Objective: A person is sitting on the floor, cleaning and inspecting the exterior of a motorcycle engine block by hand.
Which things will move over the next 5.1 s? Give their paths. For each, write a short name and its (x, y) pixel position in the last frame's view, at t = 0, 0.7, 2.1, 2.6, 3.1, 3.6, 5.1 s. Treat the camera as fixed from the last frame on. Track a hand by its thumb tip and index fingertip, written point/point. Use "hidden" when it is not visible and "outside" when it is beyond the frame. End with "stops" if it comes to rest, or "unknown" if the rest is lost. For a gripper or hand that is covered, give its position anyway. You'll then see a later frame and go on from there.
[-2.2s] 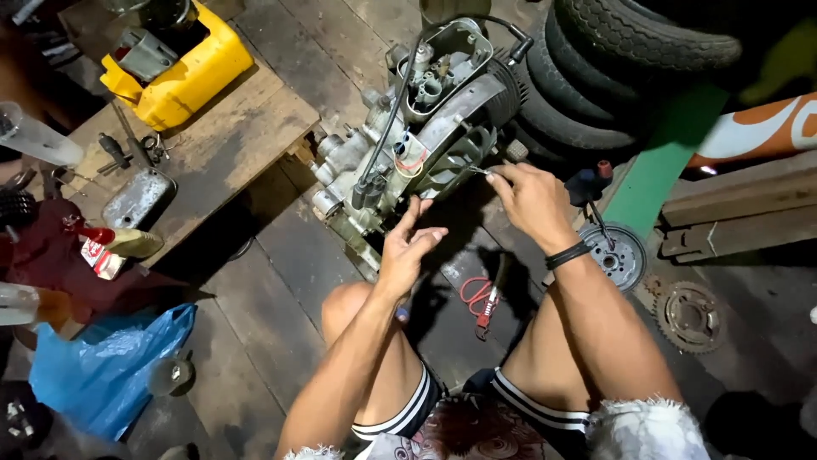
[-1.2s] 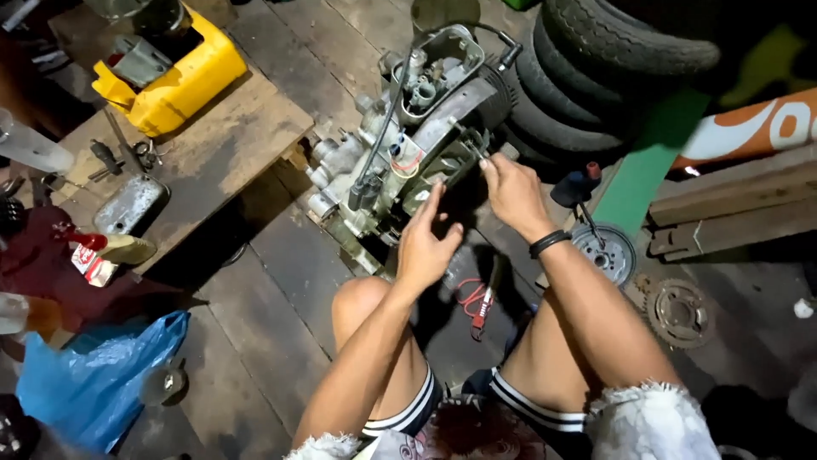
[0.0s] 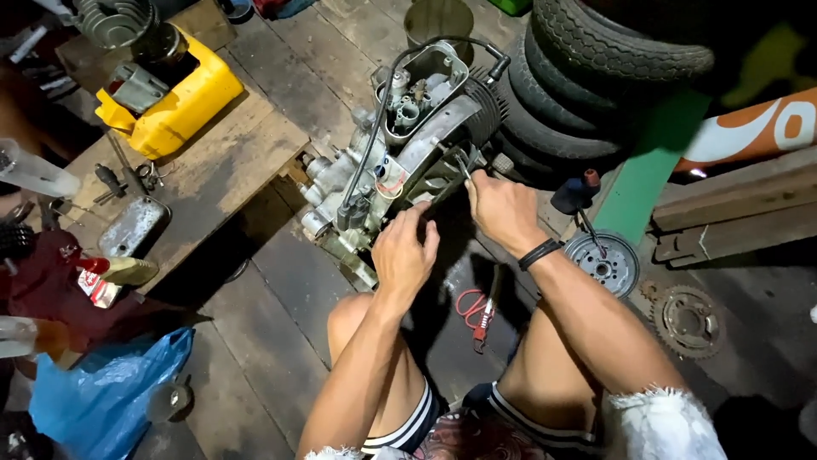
small metal wrench: (462, 167) (464, 174) (473, 177) (478, 175) (463, 177) (482, 184) (446, 155)
left hand: (431, 223)/(428, 203) (430, 222)/(424, 203) (432, 224)/(429, 205) (431, 223)/(427, 207) (432, 221)/(424, 207) (439, 232)/(437, 218) (446, 252)/(438, 242)
right hand: (473, 179)/(483, 194) (477, 186)/(488, 199) (499, 191)/(508, 204) (498, 191)/(507, 201) (482, 190)/(493, 201) (500, 202)/(522, 208) (458, 163)/(468, 165)

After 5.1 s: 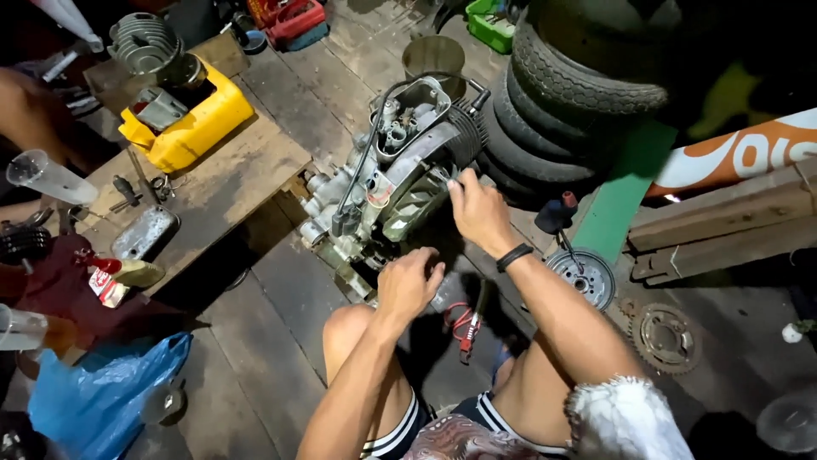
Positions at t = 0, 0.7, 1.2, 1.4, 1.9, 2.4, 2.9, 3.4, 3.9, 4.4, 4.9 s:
small metal wrench: (442, 178) (455, 194) (457, 185) (450, 195) (462, 193) (446, 187) stops
right hand: (453, 185)/(462, 188) (469, 202)/(478, 205) (475, 190)/(484, 199) (464, 204)/(468, 199) (481, 200)/(485, 202) (462, 197)/(470, 202) (451, 193)/(460, 200) (456, 189)/(462, 198) (450, 190)/(459, 193) stops

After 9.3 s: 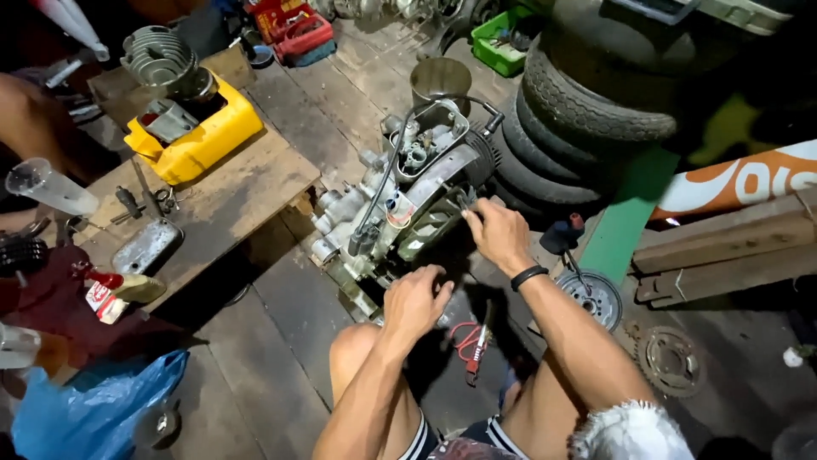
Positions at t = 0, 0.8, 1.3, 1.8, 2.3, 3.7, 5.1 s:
small metal wrench: (460, 203) (457, 207) (460, 206) (462, 204) (459, 204) (467, 213) (481, 204)
right hand: (469, 213)/(480, 221) (469, 216)/(470, 224) (468, 216)/(468, 221) (467, 212)/(468, 220) (462, 214)/(465, 225) (484, 223)/(491, 224) (490, 209)/(496, 208)

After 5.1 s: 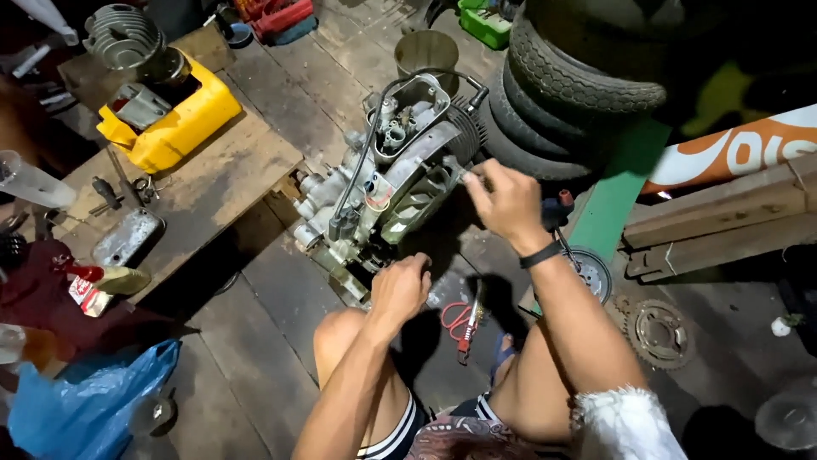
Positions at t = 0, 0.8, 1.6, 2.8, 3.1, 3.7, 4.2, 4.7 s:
small metal wrench: (461, 174) (456, 183) (447, 168) (447, 170) (443, 182) (447, 171) stops
right hand: (470, 178)/(477, 177) (473, 189)/(479, 198) (463, 182)/(468, 191) (459, 183)/(469, 189) (456, 195)/(464, 198) (459, 184)/(469, 192) (458, 181)/(469, 188) (456, 185)/(463, 187)

